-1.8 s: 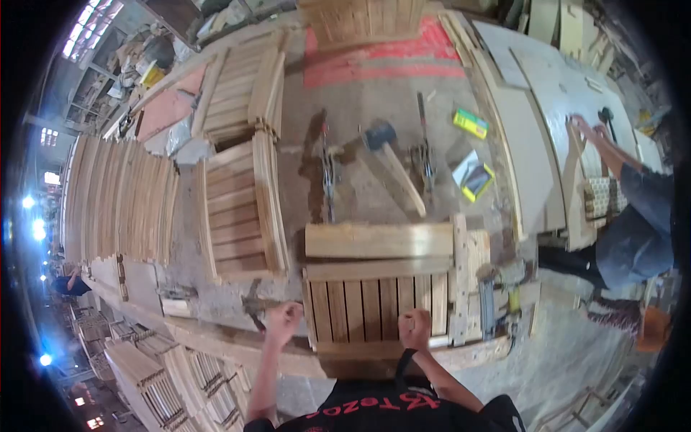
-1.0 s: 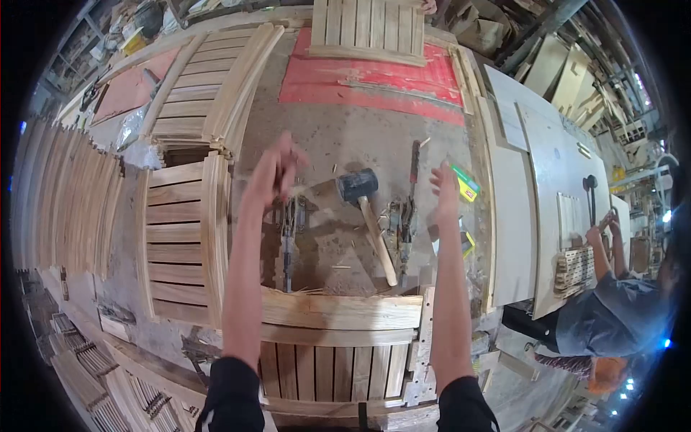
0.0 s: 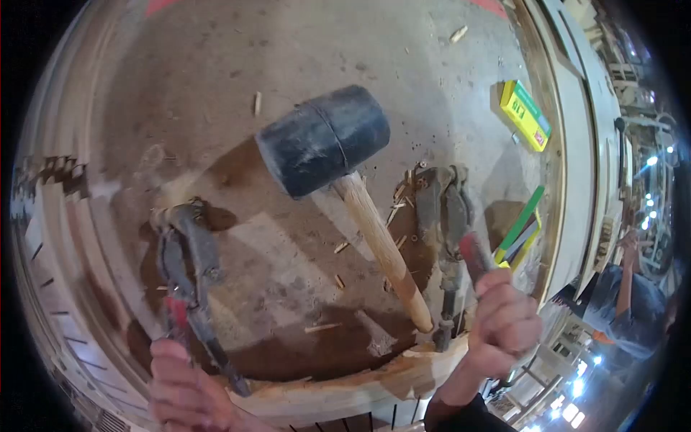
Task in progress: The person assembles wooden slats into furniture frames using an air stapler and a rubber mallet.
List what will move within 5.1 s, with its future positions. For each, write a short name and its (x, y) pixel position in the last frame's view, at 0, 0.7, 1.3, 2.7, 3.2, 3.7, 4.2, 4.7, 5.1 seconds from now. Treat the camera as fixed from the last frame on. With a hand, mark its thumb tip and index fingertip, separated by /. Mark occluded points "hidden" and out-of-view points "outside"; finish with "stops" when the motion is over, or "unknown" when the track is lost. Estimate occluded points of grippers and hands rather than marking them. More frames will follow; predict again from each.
air stapler with hose: (515, 386) (515, 386) outside outside outside outside outside outside outside
red-handled toggle clamp: (189, 275) (191, 291) stops
metal toggle clamp: outside outside (195, 427) (191, 419) (186, 409) (188, 404) (190, 397) (189, 390) (187, 382)
left hand: (172, 428)/(191, 419) outside outside outside outside outside outside outside outside
right hand: (479, 351)/(501, 334) (502, 379)/(521, 361) outside/(487, 429) outside outside outside outside outside outside

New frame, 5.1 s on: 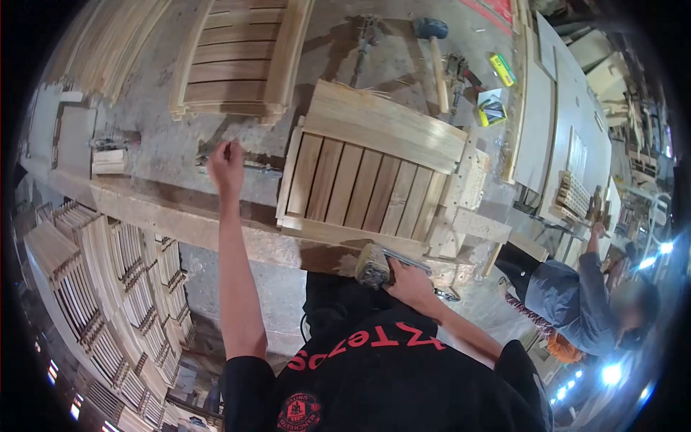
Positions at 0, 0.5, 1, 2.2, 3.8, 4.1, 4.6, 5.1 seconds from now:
air stapler with hose: (383, 268) (419, 277) (459, 262) (472, 243) stops
metal toggle clamp: (225, 159) (233, 154) (206, 160) stops
left hand: (235, 141)/(235, 150) (230, 142)/(234, 150) (238, 181)/(225, 178) (294, 194)/(279, 182) unknown
right hand: (384, 287)/(393, 263) (422, 291)/(429, 266) (463, 262)/(464, 260) (394, 145)/(423, 133) unknown

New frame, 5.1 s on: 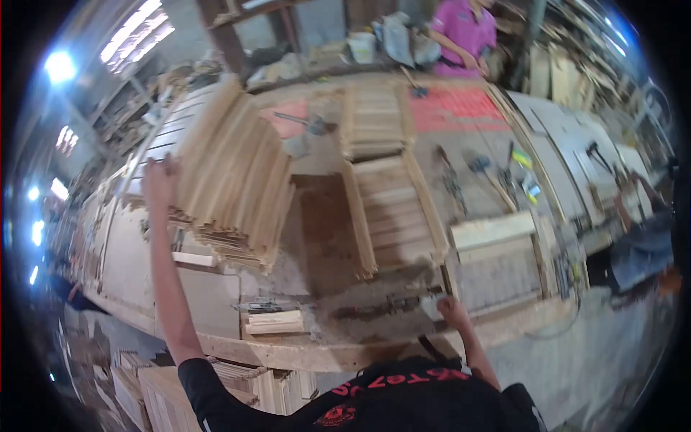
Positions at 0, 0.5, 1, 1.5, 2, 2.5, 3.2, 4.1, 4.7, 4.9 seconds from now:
slatted wooden panel: (394, 211) (393, 212) (399, 263) (476, 284) (502, 279) stops
metal toggle clamp: (394, 306) (394, 306) (394, 306) (394, 306) (394, 306) (394, 306) (426, 285) (420, 288) stops
left hand: (176, 162)/(165, 154) (306, 262)/(314, 262) (374, 299)/(370, 301) (449, 277)/(441, 284) (464, 307)/(453, 304) (455, 308)/(446, 306) (414, 293)/(417, 304) (446, 142)/(436, 140) (468, 155)/(468, 165) (468, 162)/(468, 168)
right hand: (439, 304)/(441, 305) (430, 234)/(442, 231) (427, 327)/(421, 324) (517, 300)/(518, 289) (533, 295)/(535, 292) (529, 297)/(531, 292) (528, 297)/(530, 291) (520, 145)/(522, 145) (513, 151)/(515, 163) (519, 160)/(517, 169)

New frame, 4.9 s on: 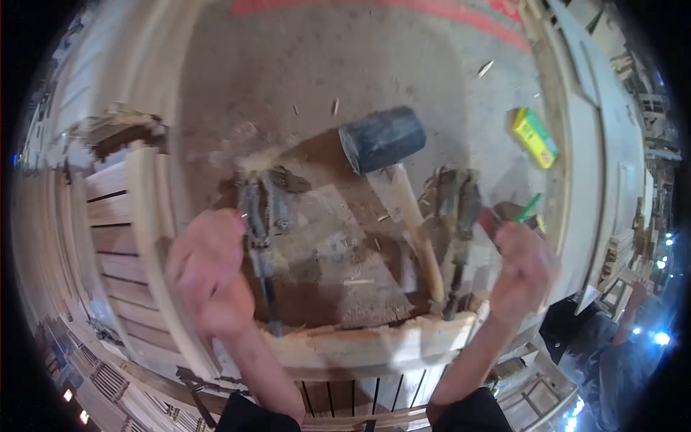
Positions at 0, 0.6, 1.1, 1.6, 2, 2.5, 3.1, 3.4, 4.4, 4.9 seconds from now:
air stapler with hose: hidden hidden hidden hidden hidden (487, 378) (453, 412) (449, 415) outside (306, 429)
red-handled toggle clamp: (260, 227) (258, 229) (266, 216) (252, 206) (255, 235) stops
red-handled toggle clamp: (465, 216) (465, 218) (463, 218) (467, 223) (459, 231) stops
metal toggle clamp: (205, 383) (205, 383) (205, 383) (205, 383) (204, 387) (205, 367) (202, 371) (202, 372) stops
left hand: (200, 262)/(222, 269) (225, 291)/(230, 306) (258, 312)/(266, 309) (250, 317)/(253, 313) (198, 423)/(197, 416) (206, 401)/(205, 393) (203, 402)/(207, 399) stops
right hand: (539, 246)/(510, 252) (536, 288)/(514, 293) (533, 262)/(512, 272) (502, 277)/(495, 265) (506, 402)/(503, 389) (497, 379)/(492, 377) (456, 419)/(453, 416) (451, 425)/(448, 419) outside outside

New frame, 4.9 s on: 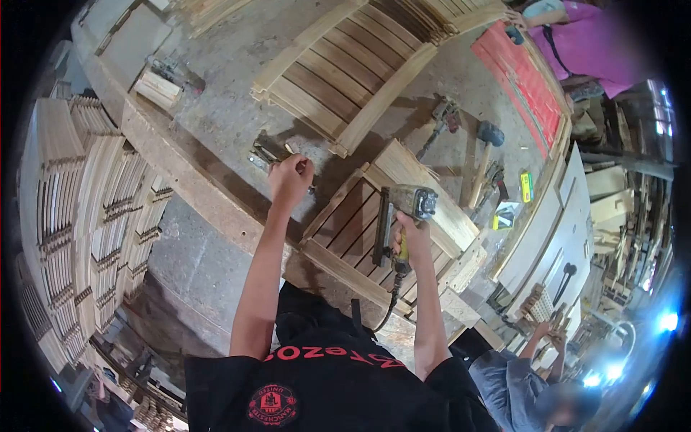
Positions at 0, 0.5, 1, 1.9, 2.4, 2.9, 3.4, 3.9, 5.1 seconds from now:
air stapler with hose: (403, 219) (354, 270) (326, 280) (381, 317) (392, 325) (404, 330) (403, 328) (429, 341) (447, 275)
metal toggle clamp: (274, 157) (265, 160) (266, 157) (288, 167) (292, 169) (293, 169) (294, 167) (291, 164) (288, 164)
right hand: (399, 215)/(401, 219) (344, 283)/(355, 267) (324, 298)/(339, 276) (379, 334)/(395, 320) (394, 341)/(408, 327) (404, 343)/(417, 333) (403, 342)/(415, 333) (427, 339)/(427, 341) (455, 272)/(448, 276)

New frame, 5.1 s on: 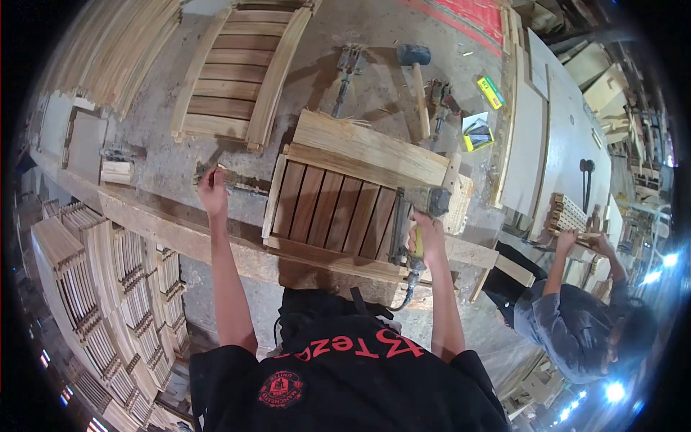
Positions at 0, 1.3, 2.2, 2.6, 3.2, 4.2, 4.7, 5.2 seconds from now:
slatted wooden panel: (340, 213) (340, 213) (353, 213) (360, 214) hidden hidden hidden hidden
air stapler with hose: (419, 221) (456, 259) stops
metal toggle clamp: (225, 180) (202, 178) stops
left hand: (218, 171)/(223, 171) (293, 64)/(299, 77) (302, 219)/(282, 199) (321, 226)/(317, 219) unknown
right hand: (419, 214)/(414, 221) (414, 127)/(426, 123) (401, 265)/(399, 265) (417, 266)/(419, 255) (327, 210)/(329, 204) (234, 190)/(239, 188) (219, 196)/(223, 196) (216, 201)/(222, 202)

